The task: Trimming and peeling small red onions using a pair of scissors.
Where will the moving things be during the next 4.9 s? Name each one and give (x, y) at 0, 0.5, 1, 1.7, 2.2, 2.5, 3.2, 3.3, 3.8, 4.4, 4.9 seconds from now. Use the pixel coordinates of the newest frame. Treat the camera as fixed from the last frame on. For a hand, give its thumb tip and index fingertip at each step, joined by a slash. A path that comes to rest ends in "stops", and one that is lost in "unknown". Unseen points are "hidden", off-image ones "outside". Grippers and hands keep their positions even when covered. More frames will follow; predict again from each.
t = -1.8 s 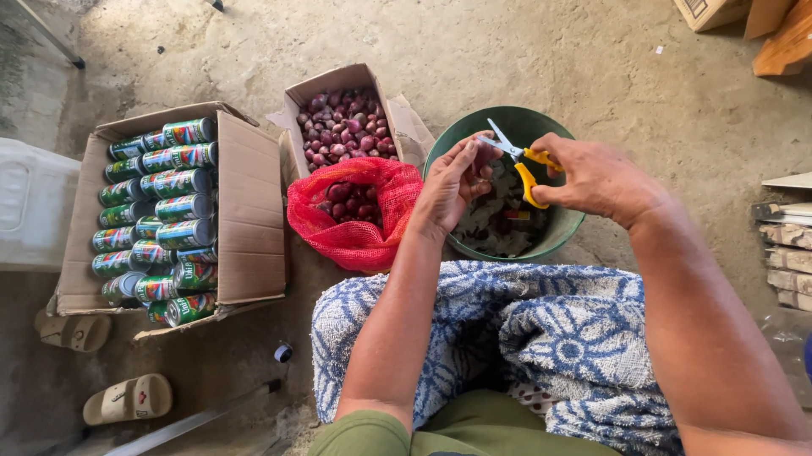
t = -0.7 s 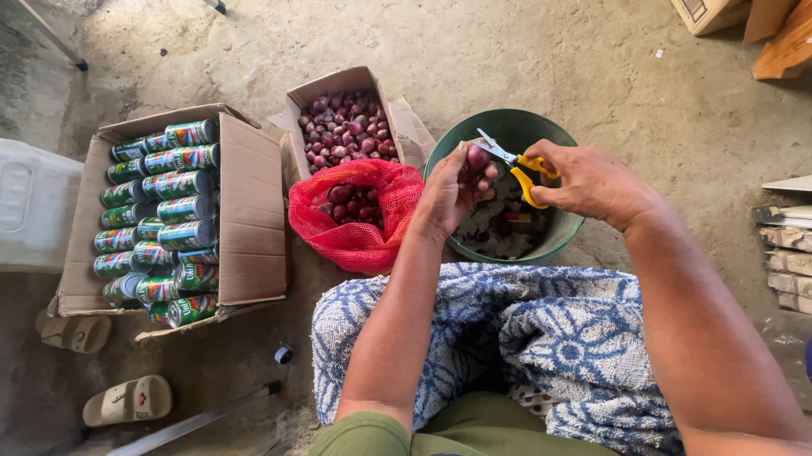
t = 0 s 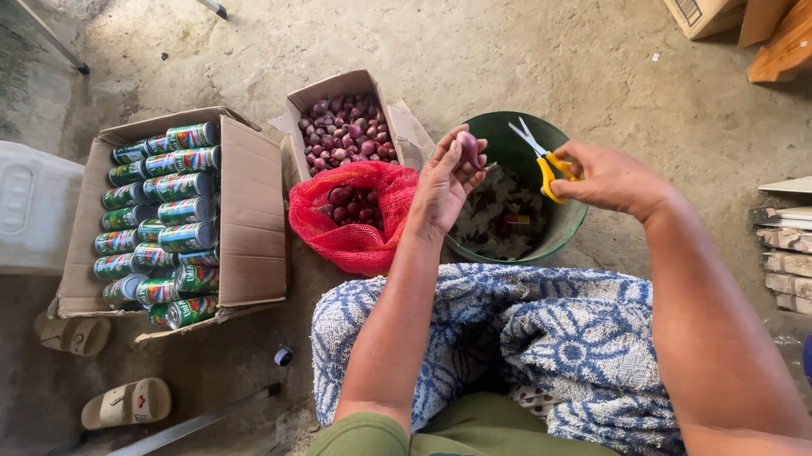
yellow-handled scissors: (544, 157) (524, 169) (519, 172) (521, 170) (522, 172) (522, 173) (508, 170) (522, 148) (529, 141) (546, 148) (552, 148)
small red onion: (468, 148) (474, 147) (481, 157) (484, 165) (485, 167) (487, 169) (469, 170) (475, 167) (468, 170) (351, 128) (318, 140)
left hand: (457, 144)/(466, 128) (468, 155)/(462, 134) (486, 165)/(481, 153) (489, 167)/(484, 158) (486, 168)/(483, 159) (482, 164)/(485, 160) (456, 150)/(479, 161) (461, 151)/(487, 164) (457, 154)/(477, 169) (345, 120)/(346, 108) (306, 141)/(314, 140)
right hand: (551, 191)/(557, 155) (535, 198)/(525, 181) (529, 199)/(522, 186) (530, 197)/(527, 182) (532, 198)/(526, 188) (534, 196)/(526, 186) (515, 208)/(526, 164) (522, 185)/(540, 150) (533, 177)/(548, 138) (553, 176)/(554, 151) (556, 175)/(556, 152)

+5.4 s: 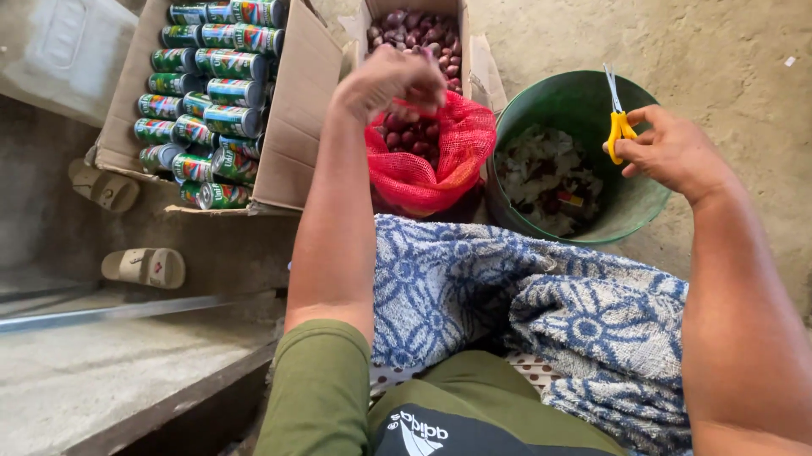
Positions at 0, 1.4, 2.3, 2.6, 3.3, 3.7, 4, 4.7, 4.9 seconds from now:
yellow-handled scissors: (618, 117) (612, 123) (642, 123) (624, 133) (610, 142) (612, 136) (623, 134) (612, 134) (612, 139)
small red onion: hidden hidden (563, 91) (568, 115) (576, 117) (576, 112) (575, 109) stops
left hand: (431, 54)/(437, 67) (405, 128)/(405, 119) (551, 80)/(564, 68) (563, 104)/(568, 89) (568, 110)/(574, 96) (573, 118)/(570, 90) (568, 116)/(572, 92) stops
right hand: (618, 144)/(623, 121) (612, 154)/(620, 128) (639, 170)/(655, 122) (624, 179)/(642, 133) (613, 183)/(624, 149) (615, 170)/(624, 141) (622, 163)/(621, 150) (617, 168)/(620, 139) (618, 169)/(609, 148)

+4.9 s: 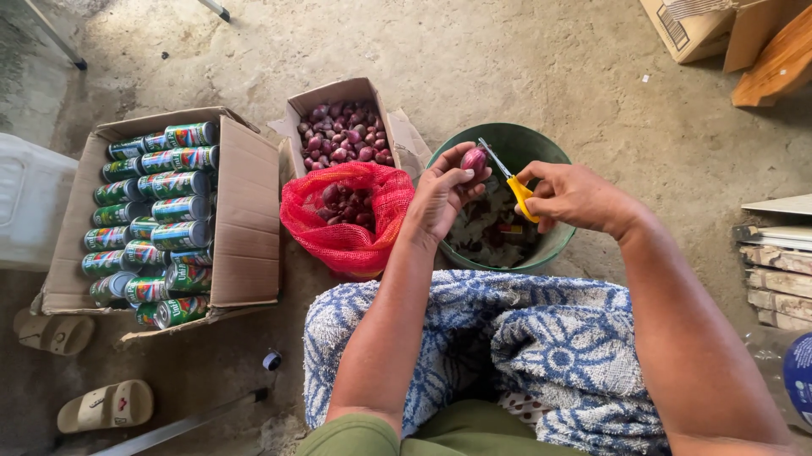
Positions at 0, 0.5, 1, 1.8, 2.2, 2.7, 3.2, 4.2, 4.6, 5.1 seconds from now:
right hand: (525, 206)/(514, 189) (521, 204)/(521, 178) (513, 211)/(521, 168) (526, 204)/(531, 167) (518, 210)/(527, 168) stops

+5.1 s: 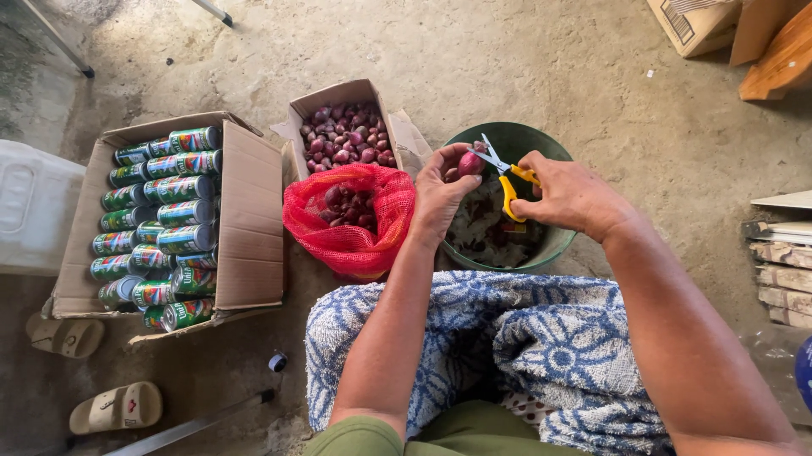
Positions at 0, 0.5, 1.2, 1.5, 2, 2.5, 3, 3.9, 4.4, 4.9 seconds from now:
left hand: (479, 178)/(469, 148) (478, 179)/(472, 151) (470, 176)/(455, 134) (467, 174)/(457, 133) (469, 170)/(459, 136) (479, 172)/(463, 142) (464, 163)/(467, 142) (446, 154)/(470, 146) stops
right hand: (512, 208)/(525, 167) (520, 195)/(526, 171) (511, 206)/(522, 173) (517, 198)/(520, 177) (522, 191)/(523, 171) (516, 200)/(524, 160) (520, 196)/(529, 155) (515, 207)/(518, 162) (506, 215)/(511, 160) (509, 204)/(513, 159)

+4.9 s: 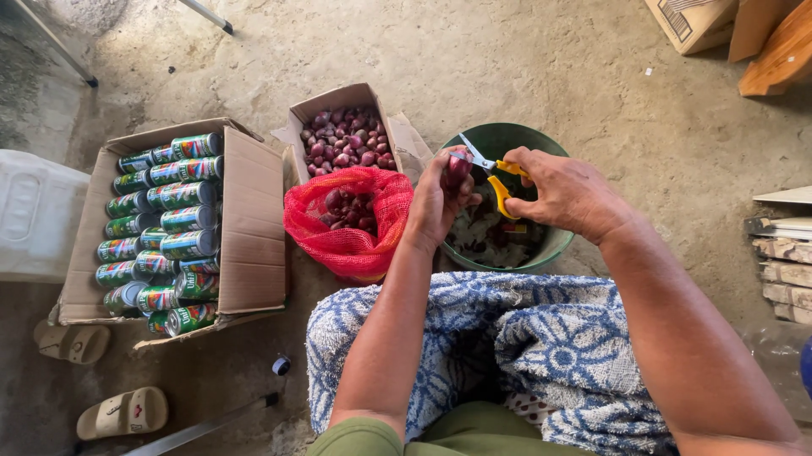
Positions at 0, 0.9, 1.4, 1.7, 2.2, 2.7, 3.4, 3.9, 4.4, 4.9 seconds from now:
yellow-handled scissors: (492, 167) (498, 171) (494, 174) (501, 166) (496, 175) (501, 168) (527, 142) (505, 157) (496, 172) (498, 170)
small red onion: (458, 166) (459, 167) (456, 169) (461, 168) (456, 170) (467, 164) (462, 154) (449, 150) (449, 157) (450, 162)
left hand: (445, 152)/(465, 151) (445, 152)/(464, 153) (444, 152)/(465, 168) (447, 153)/(478, 162) (444, 156)/(464, 155) (461, 164)/(468, 148) (463, 162)/(459, 138) (443, 161)/(439, 142) (449, 163)/(440, 146) (461, 172)/(454, 149)
right hand: (507, 204)/(510, 158) (513, 196)/(511, 169) (509, 207)/(507, 170) (513, 199)/(514, 164) (515, 205)/(509, 172) (520, 205)/(519, 159) (532, 185)/(546, 143) (515, 198)/(517, 155) (509, 209)/(509, 171) (508, 203)/(505, 176)

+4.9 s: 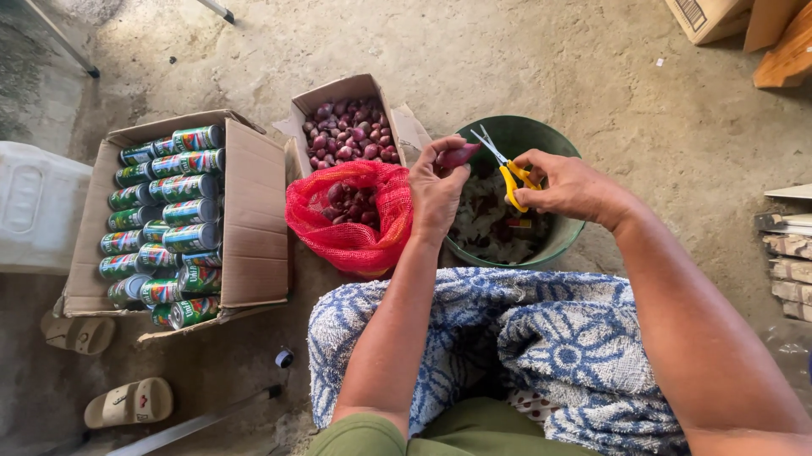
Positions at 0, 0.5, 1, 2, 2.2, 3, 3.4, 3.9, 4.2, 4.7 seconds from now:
yellow-handled scissors: (505, 165) (506, 166) (508, 166) (513, 173) (517, 174) (526, 171) (526, 169) (523, 171) (542, 167) (525, 158)
small red onion: (457, 156) (460, 157) (461, 157) (465, 161) (465, 161) (479, 167) (479, 167) (481, 170) (481, 169) (470, 162)
left hand: (467, 166)/(461, 142) (468, 165)/(470, 147) (468, 166)/(471, 147) (471, 170)/(476, 150) (470, 170)/(475, 151) (468, 161)/(481, 154) (465, 158)/(483, 166) (468, 159)/(490, 172) (471, 161)/(485, 158) (459, 160)/(469, 144)
right hand: (515, 198)/(513, 170) (516, 201)/(516, 171) (516, 199)/(515, 176) (524, 201)/(519, 185) (529, 200)/(520, 188) (539, 202)/(526, 183) (536, 194)/(525, 179) (535, 198)/(521, 181) (549, 192)/(547, 174) (538, 197)/(543, 146)

